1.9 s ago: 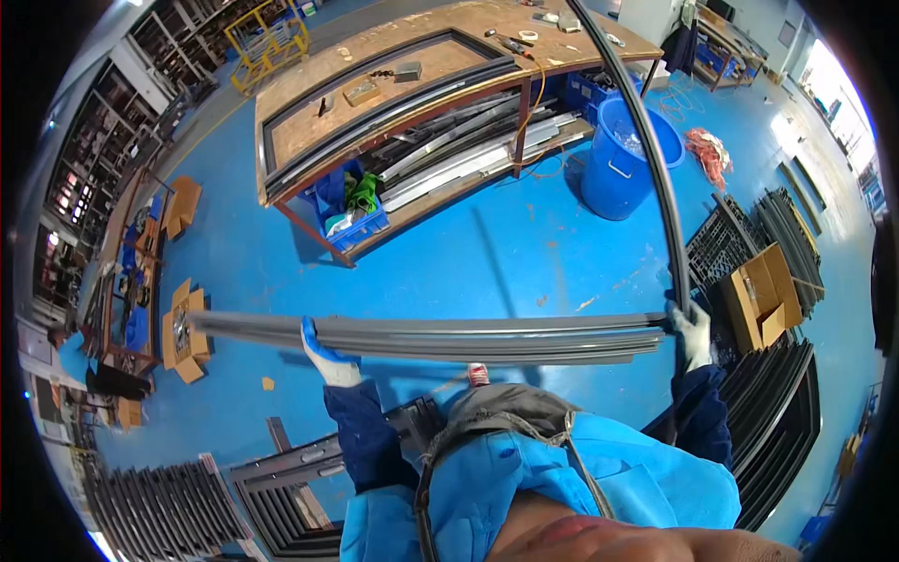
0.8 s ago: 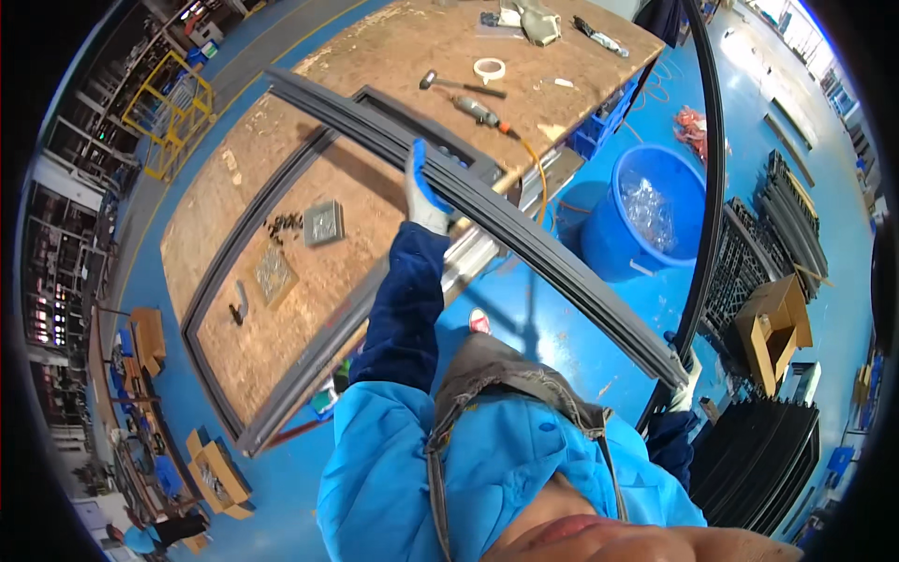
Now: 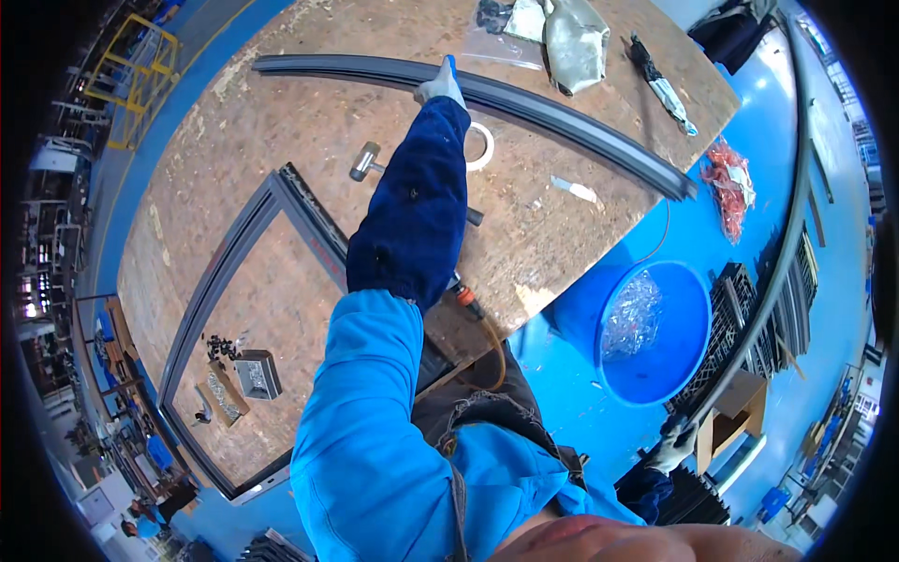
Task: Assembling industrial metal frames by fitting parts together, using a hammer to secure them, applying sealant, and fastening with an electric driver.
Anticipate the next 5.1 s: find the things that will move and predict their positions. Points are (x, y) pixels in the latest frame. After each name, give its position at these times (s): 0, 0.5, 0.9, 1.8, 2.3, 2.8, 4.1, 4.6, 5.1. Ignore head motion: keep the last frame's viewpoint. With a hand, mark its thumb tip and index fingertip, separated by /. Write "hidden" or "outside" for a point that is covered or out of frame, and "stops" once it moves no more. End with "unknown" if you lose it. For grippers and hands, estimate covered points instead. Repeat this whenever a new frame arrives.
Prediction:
bundle of dark grey metal strips: (485, 91) (508, 99) stops
long dark grey metal strip: (784, 260) (509, 175) (278, 386) (298, 454) (295, 452) (314, 435) (349, 416) (359, 414) (352, 413)
steel-handled mallet with black grip: (393, 174) (393, 174) (393, 174) (393, 174) hidden hidden (460, 241) (515, 283) (454, 399)
left hand: (440, 64)/(432, 91) (355, 122)/(333, 119) (261, 402)/(237, 376) (257, 472)/(261, 459) (284, 467)/(272, 457) (276, 468)/(266, 456) (323, 443)/(311, 424) stops
right hand: (681, 419)/(682, 417) (606, 326)/(608, 296) (405, 391)/(385, 362) (331, 441)/(320, 424) (339, 431)/(327, 414) (327, 433)/(332, 415) (416, 264)/(424, 244) (492, 289)/(498, 284) (479, 444)/(482, 441)

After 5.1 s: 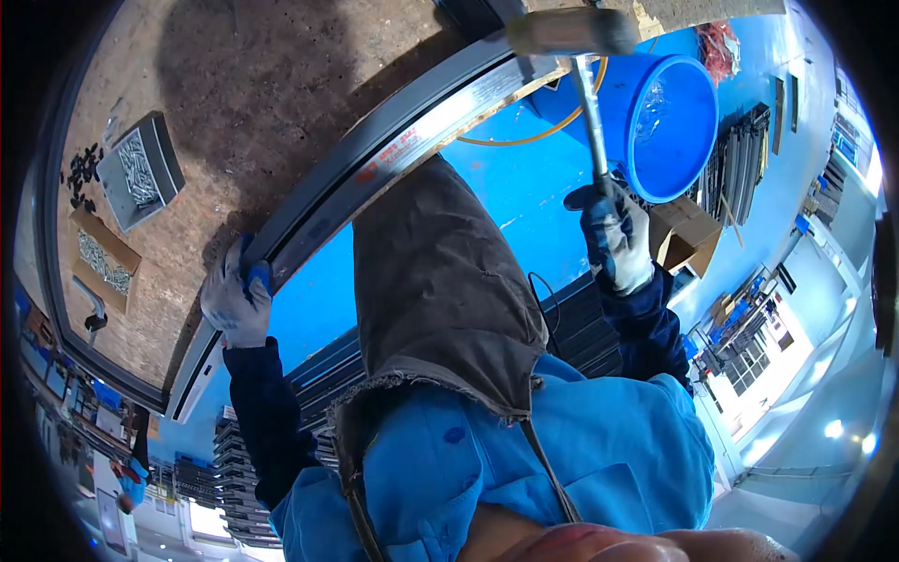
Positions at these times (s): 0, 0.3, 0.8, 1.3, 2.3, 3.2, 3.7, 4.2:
long dark grey metal strip: (316, 187) (311, 191) (284, 225) (213, 337) (268, 301) (217, 358) (223, 348) (223, 362)
steel-handled mallet with black grip: (590, 112) (592, 113) (526, 89) (105, 434) (171, 513) (141, 535) (148, 507) (176, 519)
left hand: (263, 263)/(242, 237) (260, 263)/(242, 237) (260, 258)/(240, 235) (204, 343)/(188, 341) (310, 335)/(309, 330) (248, 390)/(253, 388) (258, 384)/(261, 376) (260, 397)/(267, 396)
right hand: (595, 202)/(576, 200) (607, 203)/(586, 198) (637, 169)/(618, 144) (120, 334)/(153, 294) (165, 538)/(172, 505) outside (171, 541)/(208, 552) outside/(238, 558)

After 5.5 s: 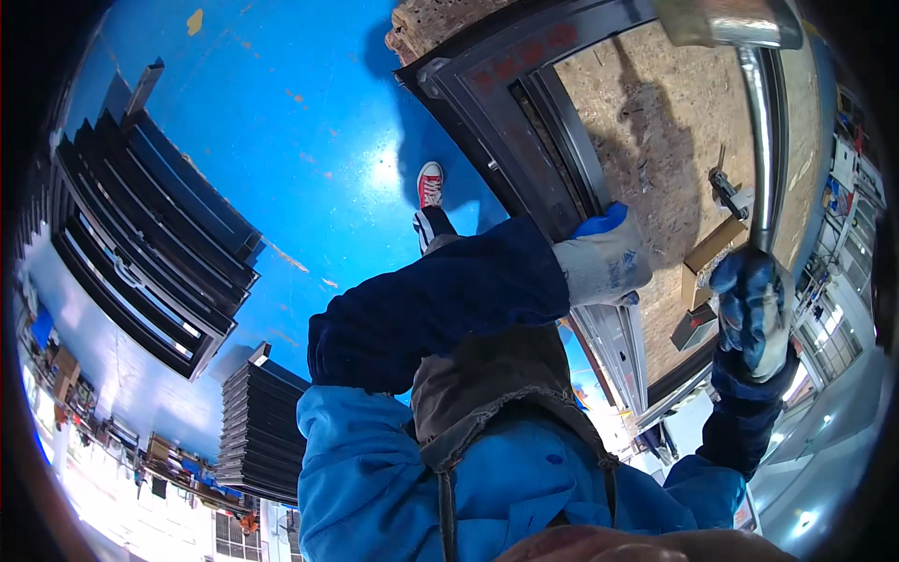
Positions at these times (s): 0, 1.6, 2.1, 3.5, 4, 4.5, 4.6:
long dark grey metal strip: (596, 208) (540, 187) (555, 206) (580, 240) (574, 234) (589, 242) (587, 240)
steel-handled mallet with black grip: (763, 126) (564, 61) (564, 61) (633, 327) (623, 321) (647, 301) (646, 299)
left hand: (626, 288)/(609, 262) (485, 130)/(503, 118) (530, 225)/(566, 194) (559, 257)/(592, 238) (552, 254)/(585, 241) (577, 269)/(601, 245) (584, 258)/(600, 235)
right hand: (754, 275)/(723, 270) (584, 217)/(581, 227) (587, 233)/(586, 235) (625, 350)/(623, 340) (620, 346)/(620, 337) (653, 323)/(642, 322) (653, 320)/(643, 319)

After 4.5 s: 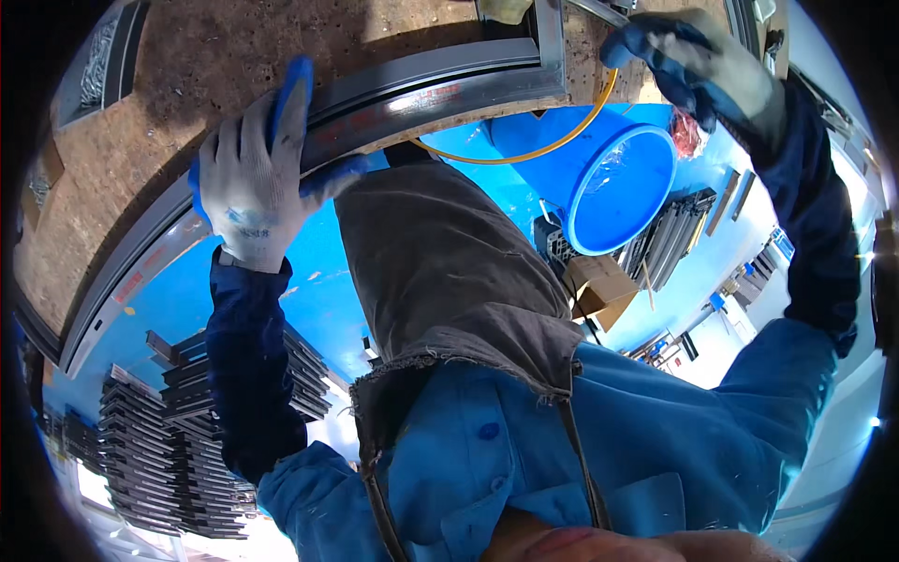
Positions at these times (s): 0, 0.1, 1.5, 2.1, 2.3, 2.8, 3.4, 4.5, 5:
long dark grey metal strip: (288, 119) (283, 120) (266, 126) (282, 112) (274, 121) (270, 121) (269, 123) (285, 124) (248, 145)
steel-handled mallet with black grip: (593, 7) (588, 3) (506, 9) hidden hidden hidden hidden hidden outside
left hand: (355, 147)/(315, 80) (338, 124)/(295, 75) (315, 150)/(309, 80) (318, 132)/(302, 82) (307, 143)/(298, 94) (315, 146)/(297, 99) (395, 131)/(330, 72) (386, 122)/(331, 89) (383, 116)/(346, 52)
right hand: (656, 47)/(633, 61) (653, 37)/(630, 52) (521, 40)/(519, 13) outside outside outside outside (650, 63)/(650, 20) (574, 61)/outside

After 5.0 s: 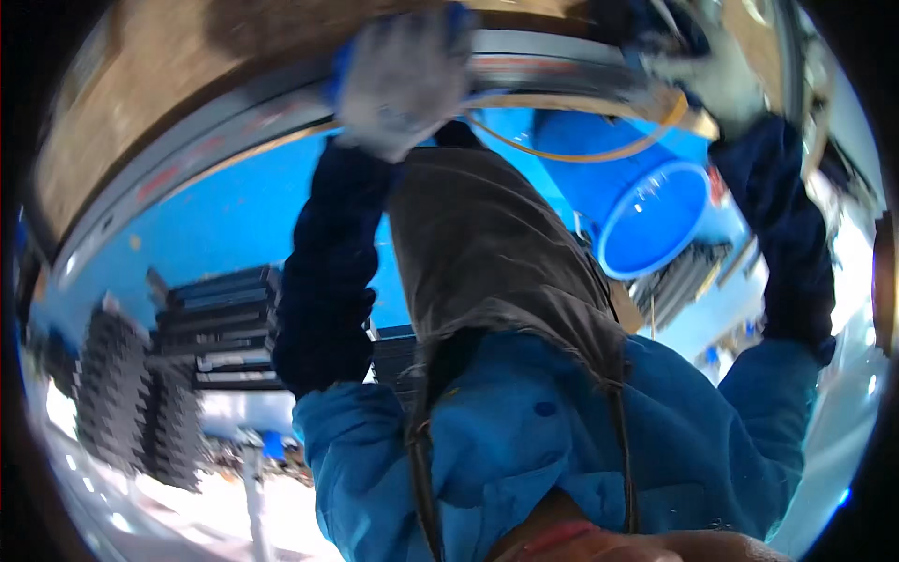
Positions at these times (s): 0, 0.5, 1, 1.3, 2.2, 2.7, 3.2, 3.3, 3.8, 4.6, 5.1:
long dark grey metal strip: (344, 67) (264, 85) (286, 86) (289, 86) (296, 84) (304, 81) (322, 76) (309, 80) (358, 62) (315, 73) (310, 65)
steel-handled mallet with black grip: (670, 21) (638, 18) (644, 9) hidden hidden hidden hidden hidden hidden (617, 1) hidden
left hand: (482, 81)/(469, 12) (264, 111)/(227, 45) (262, 132)/(227, 76) (263, 129)/(224, 78) (254, 134)/(223, 83) (257, 133)/(229, 84) (252, 143)/(219, 91) (249, 143)/(218, 93) (276, 142)/(251, 79) (374, 105)/(341, 47) (379, 107)/(343, 48)
right hand: (660, 80)/(666, 23) (629, 91)/(632, 46) (710, 31)/(700, 32) (729, 19)/(720, 24) (754, 22)/(745, 12) (721, 21)/(715, 13) outside (562, 31)/(552, 1) (470, 103)/(488, 55) (698, 1)/outside outside

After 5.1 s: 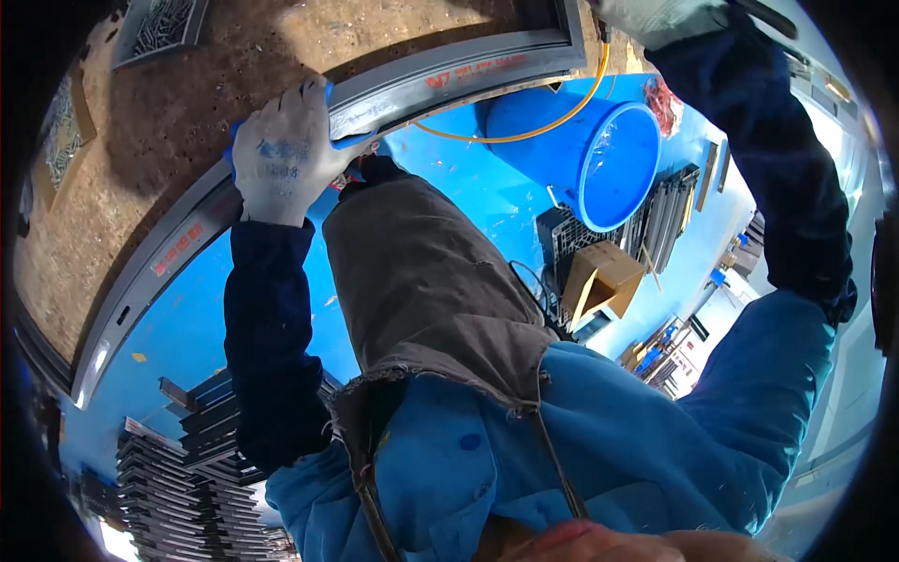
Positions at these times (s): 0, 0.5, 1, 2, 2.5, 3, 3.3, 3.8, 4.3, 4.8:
long dark grey metal strip: (288, 112) (323, 102) (311, 128) (350, 95) (369, 83) (368, 82) (369, 81) (370, 79) (361, 84) (352, 81)
steel-handled mallet with black grip: (751, 11) (502, 27) (435, 55) (500, 35) (564, 23) (626, 95) (615, 60) (618, 18) hidden hidden
left hand: (360, 135)/(316, 90) (347, 137)/(307, 101) (336, 169)/(293, 126) (370, 126)/(327, 87) (365, 110)/(340, 79) (360, 92)/(346, 79) (352, 88)/(342, 77) (384, 104)/(372, 58) (398, 100)/(401, 48) (364, 127)/(365, 74)
right hand: outside outside (423, 48)/(406, 46) (510, 104)/(511, 91) (595, 63)/(594, 40) (613, 113)/(625, 82) (622, 99)/(628, 68) (631, 36)/(626, 32) outside outside

